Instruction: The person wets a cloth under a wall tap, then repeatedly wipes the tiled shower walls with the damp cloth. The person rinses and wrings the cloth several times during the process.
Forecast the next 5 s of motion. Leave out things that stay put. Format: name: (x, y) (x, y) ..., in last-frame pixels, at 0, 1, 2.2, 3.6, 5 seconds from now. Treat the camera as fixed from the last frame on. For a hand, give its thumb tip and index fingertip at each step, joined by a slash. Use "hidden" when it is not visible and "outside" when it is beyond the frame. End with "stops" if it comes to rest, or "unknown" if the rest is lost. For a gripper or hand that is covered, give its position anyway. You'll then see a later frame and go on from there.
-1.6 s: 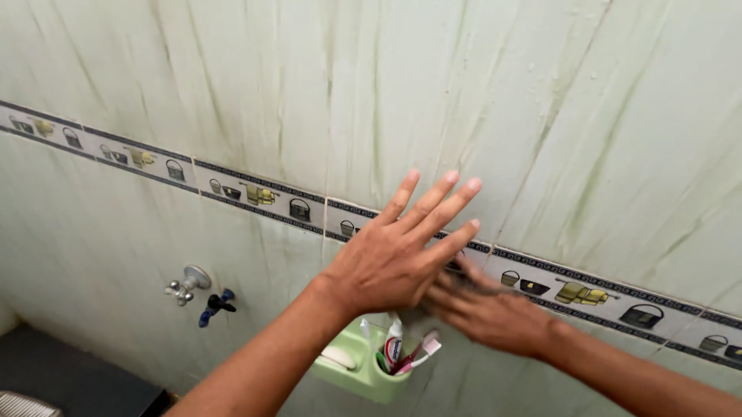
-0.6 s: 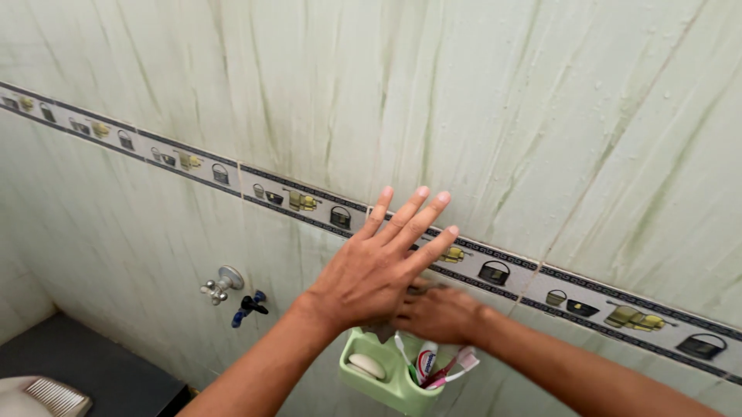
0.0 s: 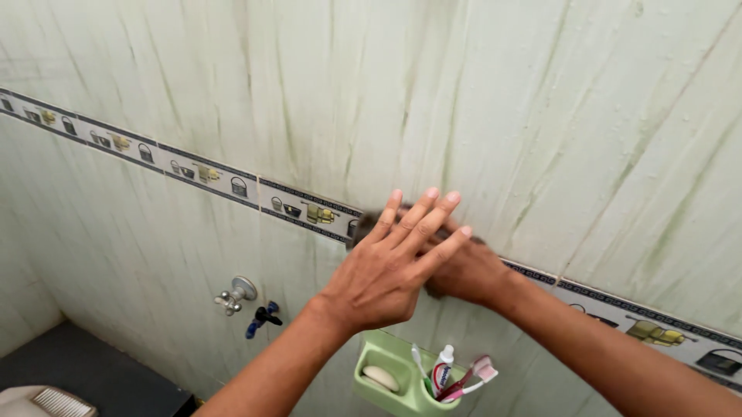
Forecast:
dark grey-brown cloth: (406, 241) (353, 244) (313, 382) (286, 299) (572, 30)
left hand: (410, 269)/(466, 227) (347, 261)/(375, 218) (274, 330)/(293, 290) (227, 273)/(246, 235) (440, 182)/(466, 134)
right hand: (414, 257)/(397, 223) (362, 277)/(336, 239) (329, 393)/(316, 384) (284, 323)/(262, 309) (541, 88)/(537, 47)

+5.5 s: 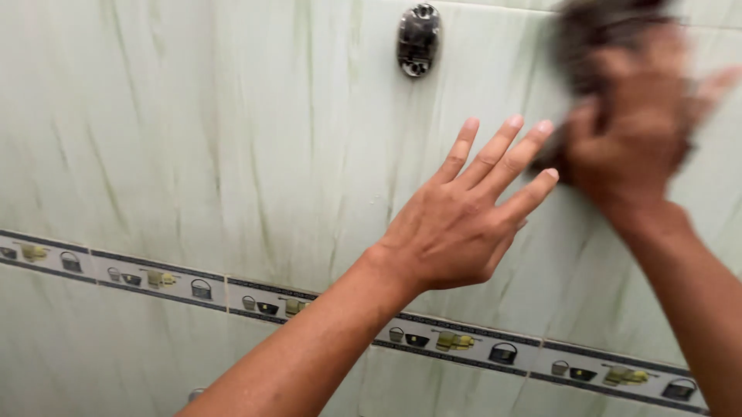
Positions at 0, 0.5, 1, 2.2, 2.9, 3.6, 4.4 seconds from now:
dark grey-brown cloth: (609, 70) (479, 152) (370, 132) (232, 275) (201, 416) outside outside
left hand: (507, 220)/(543, 172) (336, 219)/(368, 175) (254, 231)/(275, 187) (130, 275)/(153, 230) (101, 380)/(127, 353) outside outside
right hand: (591, 115)/(601, 73) (450, 181)/(468, 148) (358, 148)/(361, 120) (270, 293)/(233, 280) outside outside outside

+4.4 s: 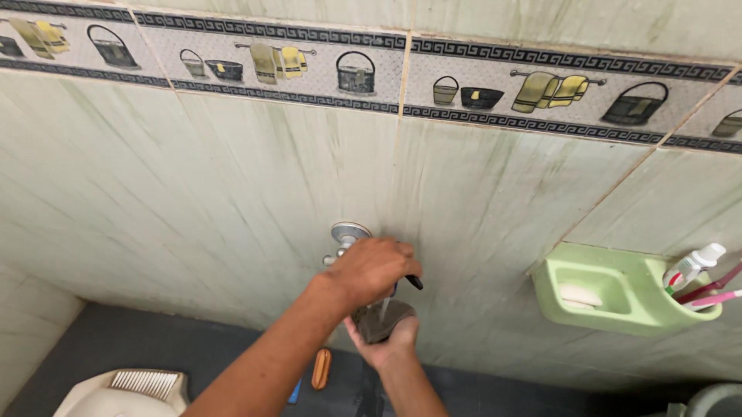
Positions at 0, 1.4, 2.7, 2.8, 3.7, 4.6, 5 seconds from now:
dark grey-brown cloth: (385, 320) (371, 332) (394, 329) (394, 323) (386, 323) (414, 346) (401, 359)
left hand: (386, 278)/(412, 277) (365, 296)/(360, 309) (385, 330)/(387, 312) (385, 345)/(394, 322) (392, 336)/(381, 316) (405, 327)/(403, 312) (380, 347)/(372, 330)
right hand: (403, 305)/(376, 290) (392, 324)/(383, 332) (403, 316)/(390, 321) (410, 307)/(388, 315) (399, 311)/(374, 322) (407, 349)/(402, 320) (404, 383)/(399, 320)

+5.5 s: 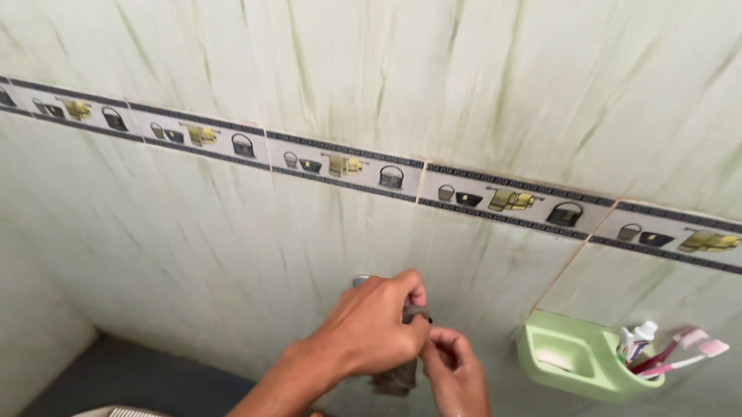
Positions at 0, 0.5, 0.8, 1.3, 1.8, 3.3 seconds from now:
dark grey-brown cloth: (398, 361) (468, 279) (584, 163) outside outside (453, 123)
left hand: (416, 324)/(411, 306) (449, 344)/(447, 313) (491, 295)/(502, 253) (534, 73)/outside outside (406, 79)/(410, 4)
right hand: (428, 342)/(427, 324) (487, 290)/(453, 283) (556, 170)/(583, 128) outside outside (405, 163)/(375, 154)

